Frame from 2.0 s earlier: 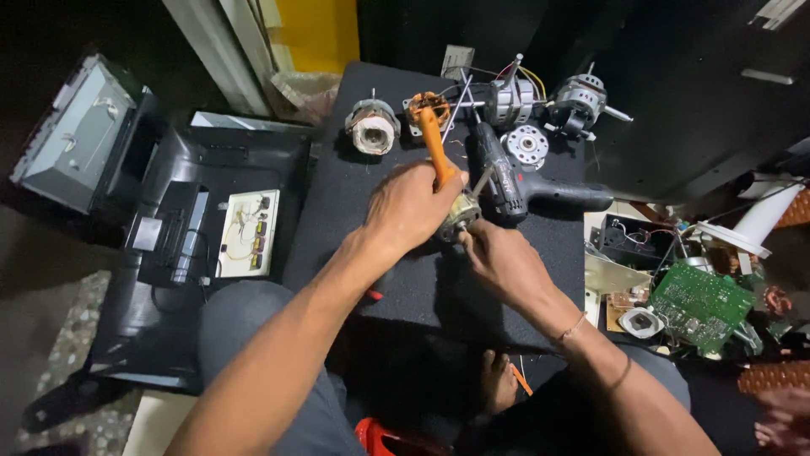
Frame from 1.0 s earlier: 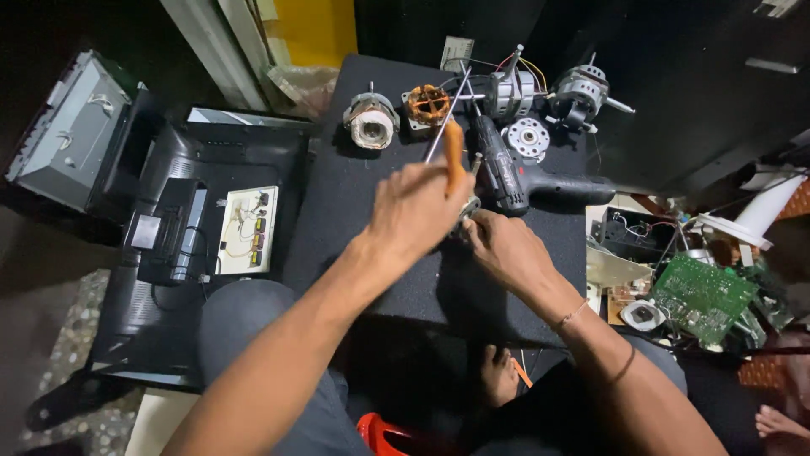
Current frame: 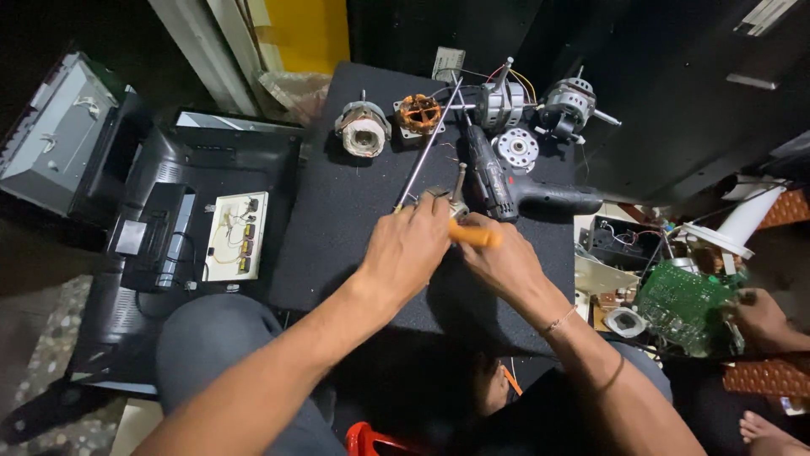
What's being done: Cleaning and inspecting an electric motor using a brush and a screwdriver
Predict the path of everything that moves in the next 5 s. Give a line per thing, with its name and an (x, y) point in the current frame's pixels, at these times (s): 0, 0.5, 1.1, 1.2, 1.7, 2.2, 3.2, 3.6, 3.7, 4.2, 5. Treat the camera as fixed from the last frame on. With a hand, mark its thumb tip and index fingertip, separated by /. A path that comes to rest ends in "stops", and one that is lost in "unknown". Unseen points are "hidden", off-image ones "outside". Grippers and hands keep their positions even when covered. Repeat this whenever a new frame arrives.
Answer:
orange-handled paintbrush: (461, 232) (462, 263) (467, 253) (472, 251) (449, 206) (460, 188) (420, 158) (430, 181) (444, 194) (448, 184) (461, 195)
small metal motor with shaft: (456, 210) (456, 209) (455, 208) (457, 207) (457, 217) (454, 214) (444, 214) (454, 206) (461, 202) (465, 197) (468, 204)
left hand: (443, 229)/(439, 219) (449, 229)/(446, 224) (452, 228)/(444, 224) (452, 226)/(447, 221) (442, 218)/(435, 214) (442, 200)/(436, 199) (438, 164)/(435, 156) (437, 184)/(426, 196) (446, 201)/(446, 196) (455, 190)/(453, 186) (451, 204)/(452, 190)
right hand: (461, 243)/(460, 232) (461, 235)/(460, 232) (460, 227)/(460, 228) (459, 231)/(459, 230) (462, 225)/(459, 237) (458, 228)/(458, 239) (458, 224)/(472, 211) (465, 218)/(472, 192) (468, 209)/(476, 191) (469, 211)/(477, 191) (474, 215)/(479, 193)

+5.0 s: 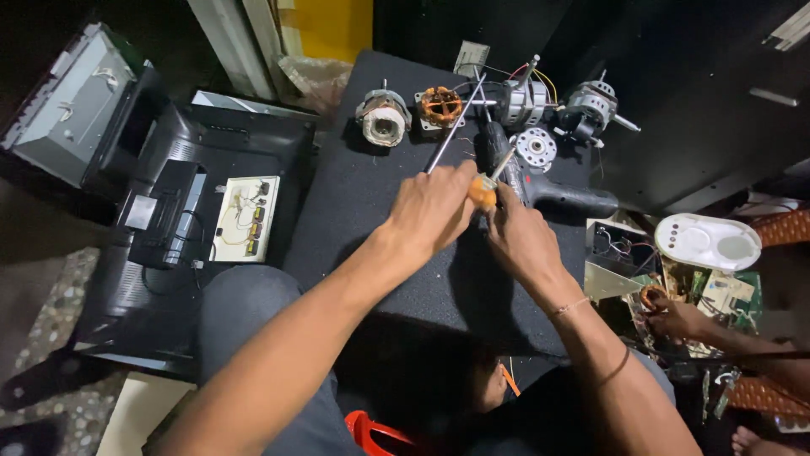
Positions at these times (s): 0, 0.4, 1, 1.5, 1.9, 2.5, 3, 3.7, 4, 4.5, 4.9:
orange-handled paintbrush: (478, 190) (463, 173) (457, 164) (476, 188) (474, 181) (476, 176) (475, 174) (476, 163) (479, 158) (486, 172) (461, 159)
small metal motor with shaft: (483, 200) (482, 193) (474, 204) (483, 210) (479, 207) (479, 210) (479, 210) (476, 212) (469, 212) (474, 222) (463, 212)
left hand: (468, 198)/(469, 185) (481, 178)/(465, 186) (455, 183)/(445, 167) (473, 202)/(464, 178) (464, 199)/(457, 177) (462, 207)/(456, 198) (468, 203)/(453, 212) (472, 182)/(461, 187) (461, 180)/(454, 166) (480, 194)/(475, 194) (448, 180)/(435, 188)
right hand: (489, 211)/(494, 190) (481, 208)/(493, 181) (457, 233)/(498, 165) (448, 235)/(493, 200) (451, 229)/(493, 197) (451, 239)/(492, 198) (453, 236)/(492, 198) (444, 240)/(483, 194) (446, 248)/(484, 189) (444, 248)/(475, 186) (442, 245)/(485, 184)

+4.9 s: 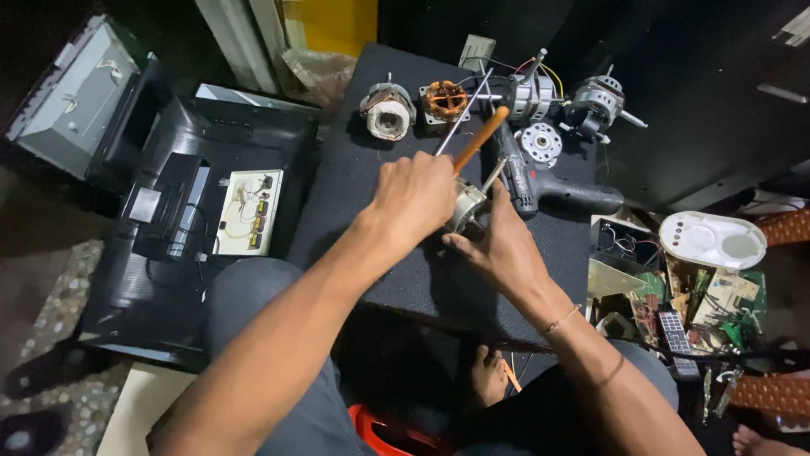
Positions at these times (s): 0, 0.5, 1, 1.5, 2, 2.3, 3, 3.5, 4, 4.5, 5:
orange-handled paintbrush: (466, 155) (468, 164) (468, 157) (466, 133) (479, 153) (456, 138) (487, 176) (471, 158) (470, 157) (472, 170) (480, 190)
small metal motor with shaft: (467, 208) (471, 207) (472, 207) (502, 192) (487, 204) (473, 204) (468, 215) (468, 205) (467, 206) (468, 206) (470, 214)
left hand: (453, 175)/(439, 183) (445, 197)/(442, 203) (451, 189)/(444, 198) (505, 144)/(503, 126) (493, 167)/(484, 175) (460, 167)/(447, 148) (467, 182)/(473, 181) (442, 183)/(444, 182) (449, 173)/(450, 169) (445, 184)/(450, 183) (457, 188)/(455, 181)
right hand: (445, 241)/(490, 181) (445, 235)/(494, 171) (457, 246)/(489, 175) (465, 219)/(490, 201) (456, 219)/(474, 218) (449, 223)/(468, 215) (477, 222)/(468, 205) (478, 218)/(487, 192) stops

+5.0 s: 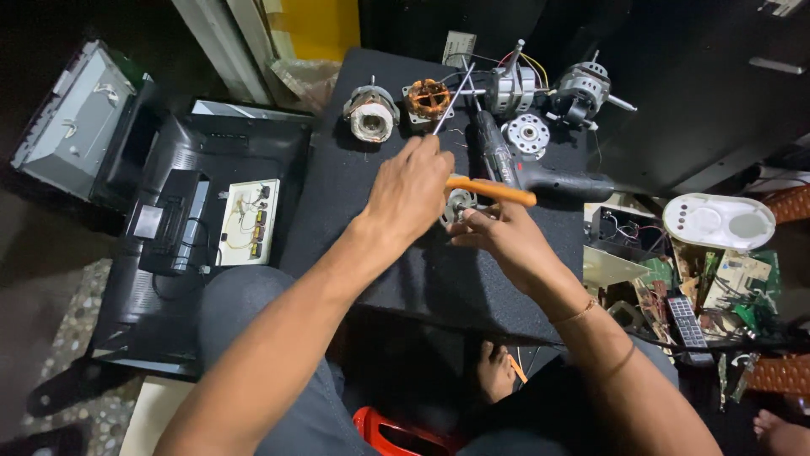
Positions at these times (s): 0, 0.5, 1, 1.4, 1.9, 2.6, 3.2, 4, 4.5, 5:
orange-handled paintbrush: (466, 184) (453, 153) (455, 148) (454, 147) (432, 143) (501, 159) (485, 165) (432, 130) (431, 129) (480, 173)
small metal motor with shaft: (458, 209) (453, 202) (457, 198) (456, 198) (452, 190) (490, 193) (471, 185) (472, 210) (462, 217) (472, 232)
left hand: (443, 183)/(440, 177) (437, 183)/(435, 176) (451, 170)/(445, 154) (443, 172)/(436, 167) (418, 173)/(410, 170) (476, 175)/(469, 170) (463, 196)/(456, 194) (466, 169)/(444, 167) (464, 162)/(438, 173) (488, 206)/(473, 203)
right hand: (463, 210)/(472, 184) (461, 210)/(474, 183) (463, 207)/(475, 182) (463, 206)/(478, 179) (470, 195)/(475, 163) (489, 182)/(498, 163) (483, 174)/(488, 163) (487, 162)/(499, 184) (480, 211)/(476, 206) (489, 220)/(482, 216)

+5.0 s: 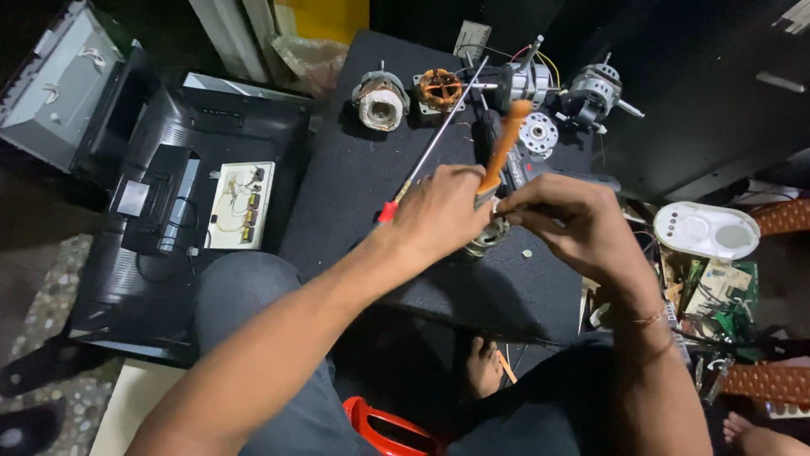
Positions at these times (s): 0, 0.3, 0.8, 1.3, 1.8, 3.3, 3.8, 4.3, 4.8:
orange-handled paintbrush: (494, 170) (462, 153) (485, 165) (461, 156) (456, 162) (467, 155) (477, 158) (449, 145) (447, 152)
small metal motor with shaft: (487, 229) (476, 226) (483, 233) (471, 221) (469, 223) (471, 224) (477, 222) (467, 217) (467, 207)
left hand: (500, 204)/(484, 200) (477, 202)/(451, 194) (480, 201)/(461, 199) (462, 191)/(444, 186) (467, 204)/(449, 188) (478, 195)/(458, 192) (484, 196)/(460, 196) (481, 194)/(449, 187) (474, 210)/(453, 206)
right hand: (505, 218)/(499, 214) (493, 221)/(488, 212) (488, 228)/(495, 206) (455, 266)/(461, 191) (439, 266)/(466, 196) (450, 258)/(473, 194) (453, 261)/(483, 195) (446, 257)/(477, 191) (450, 240)/(477, 183)

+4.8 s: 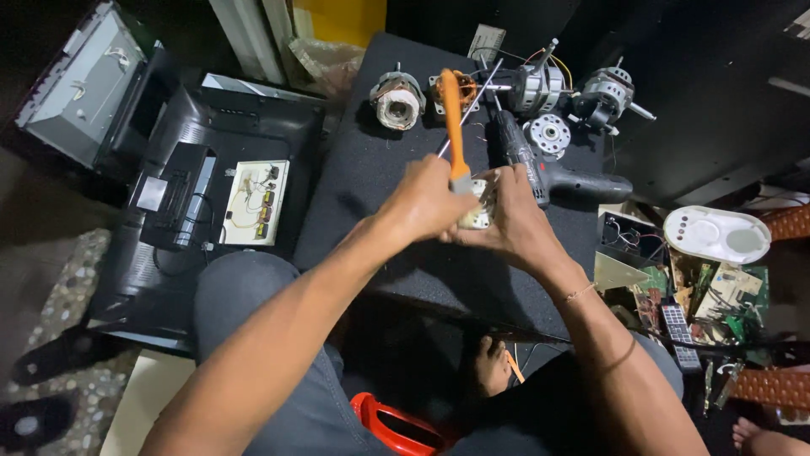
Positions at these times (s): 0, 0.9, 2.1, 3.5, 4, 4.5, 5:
orange-handled paintbrush: (457, 152) (455, 154) (453, 147) (444, 141) (449, 155) (451, 150) (449, 148)
left hand: (483, 208)/(462, 204) (475, 201)/(461, 203) (469, 187)/(451, 176) (466, 179)/(447, 178) (468, 196)/(454, 197) (472, 184)/(453, 187) (476, 190)/(463, 195)
right hand: (458, 238)/(486, 183) (452, 237)/(482, 184) (445, 232)/(481, 184) (455, 217)/(491, 156) (451, 234)/(479, 182) (450, 225)/(486, 183) (451, 221)/(481, 175)

